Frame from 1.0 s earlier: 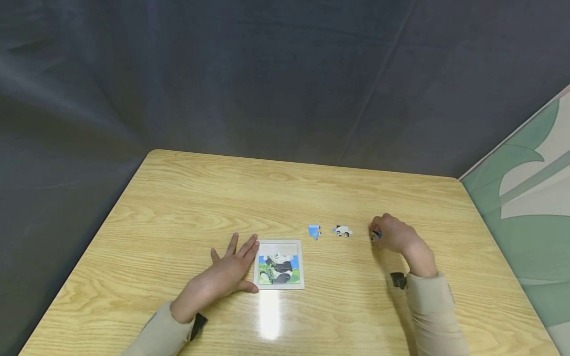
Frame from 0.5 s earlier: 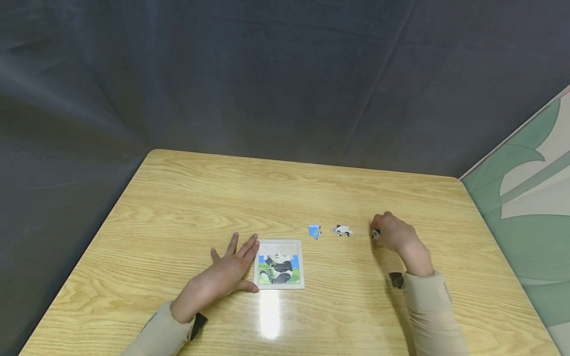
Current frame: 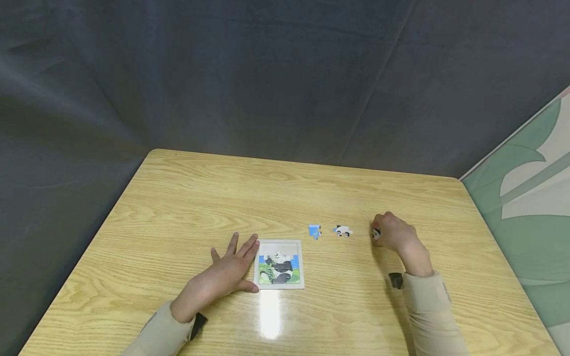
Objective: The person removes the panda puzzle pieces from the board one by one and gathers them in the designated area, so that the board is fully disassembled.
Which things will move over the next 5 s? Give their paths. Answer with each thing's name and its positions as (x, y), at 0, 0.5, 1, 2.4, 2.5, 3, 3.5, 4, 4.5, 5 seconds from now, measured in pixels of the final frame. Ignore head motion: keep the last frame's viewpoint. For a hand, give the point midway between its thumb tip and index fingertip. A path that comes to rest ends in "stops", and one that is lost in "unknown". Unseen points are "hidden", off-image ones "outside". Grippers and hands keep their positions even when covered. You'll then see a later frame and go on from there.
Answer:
right hand: (380, 237) (373, 232) (365, 232) (341, 241) (341, 241) (341, 242) (341, 241) (339, 241) stops

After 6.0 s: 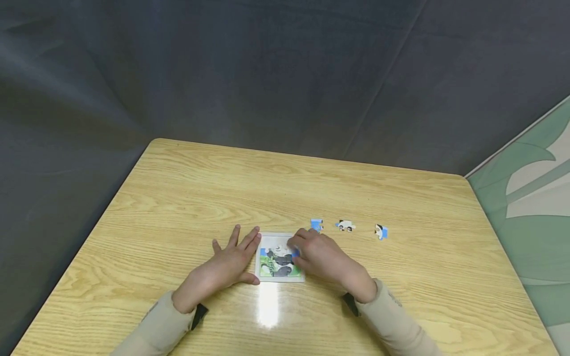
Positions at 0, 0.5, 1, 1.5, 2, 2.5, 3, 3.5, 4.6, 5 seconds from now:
right hand: (297, 253) (275, 257) (272, 256) (271, 256) (270, 256) (272, 256) stops

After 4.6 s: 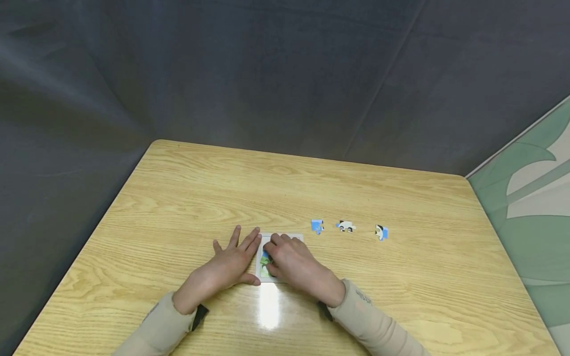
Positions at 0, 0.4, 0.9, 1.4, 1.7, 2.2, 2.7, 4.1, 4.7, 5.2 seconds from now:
blue and green puzzle piece with bamboo: (266, 257) (266, 258) (266, 258) (267, 258) (267, 258) (267, 258) (267, 258) (272, 255) (318, 248) (320, 250)
right hand: (274, 260) (273, 260) (272, 261) (272, 260) (272, 261) (272, 261) (272, 261) (279, 256) (323, 250) (327, 254)

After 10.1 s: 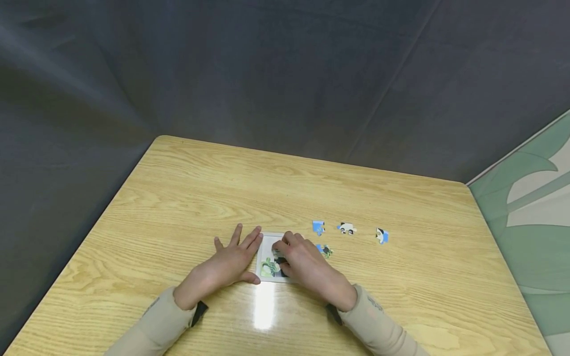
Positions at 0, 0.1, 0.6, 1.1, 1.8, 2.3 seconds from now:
black and white panda chest puzzle piece: (279, 257) (279, 257) (279, 257) (279, 257) (279, 257) (292, 245)
right hand: (284, 257) (284, 257) (283, 257) (284, 257) (287, 256) (300, 245)

